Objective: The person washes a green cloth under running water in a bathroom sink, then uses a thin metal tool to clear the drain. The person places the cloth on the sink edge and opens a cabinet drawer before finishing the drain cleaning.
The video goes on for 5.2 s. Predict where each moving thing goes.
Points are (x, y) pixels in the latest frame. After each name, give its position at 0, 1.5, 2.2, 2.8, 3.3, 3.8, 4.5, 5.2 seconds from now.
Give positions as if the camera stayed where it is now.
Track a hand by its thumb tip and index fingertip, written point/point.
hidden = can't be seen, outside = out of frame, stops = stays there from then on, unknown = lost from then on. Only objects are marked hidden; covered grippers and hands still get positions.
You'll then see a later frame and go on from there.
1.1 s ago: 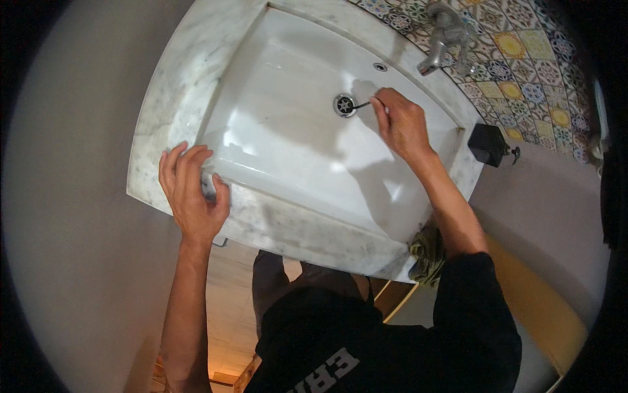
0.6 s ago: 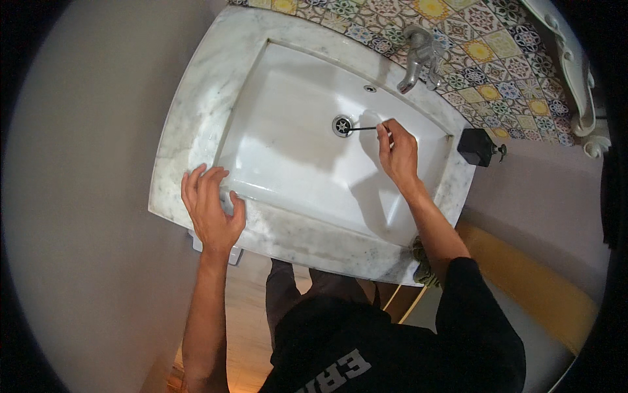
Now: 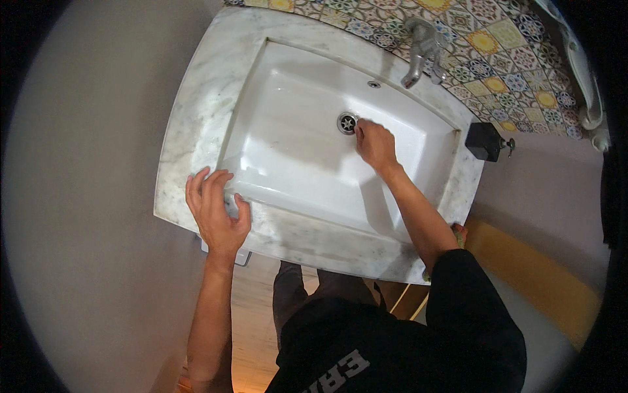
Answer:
thin dark metal tool: (355, 121) (290, 245) hidden hidden hidden hidden hidden hidden
green cloth: (436, 256) (436, 256) (436, 256) (436, 256) (436, 256) (436, 256) (436, 249) (367, 268)
chrome faucet handle: (438, 59) (438, 59) (438, 59) (429, 49) (445, 51) (431, 53) (403, 40) (403, 40)
left hand: (233, 196)/(229, 174) (261, 353)/(252, 354) unknown
right hand: (361, 129)/(360, 126) (328, 257)/(328, 257) (238, 266)/(250, 251) (433, 52)/(422, 32) (447, 47)/(441, 41) (445, 50)/(438, 47) (444, 232)/(474, 208) (362, 280)/(404, 252)

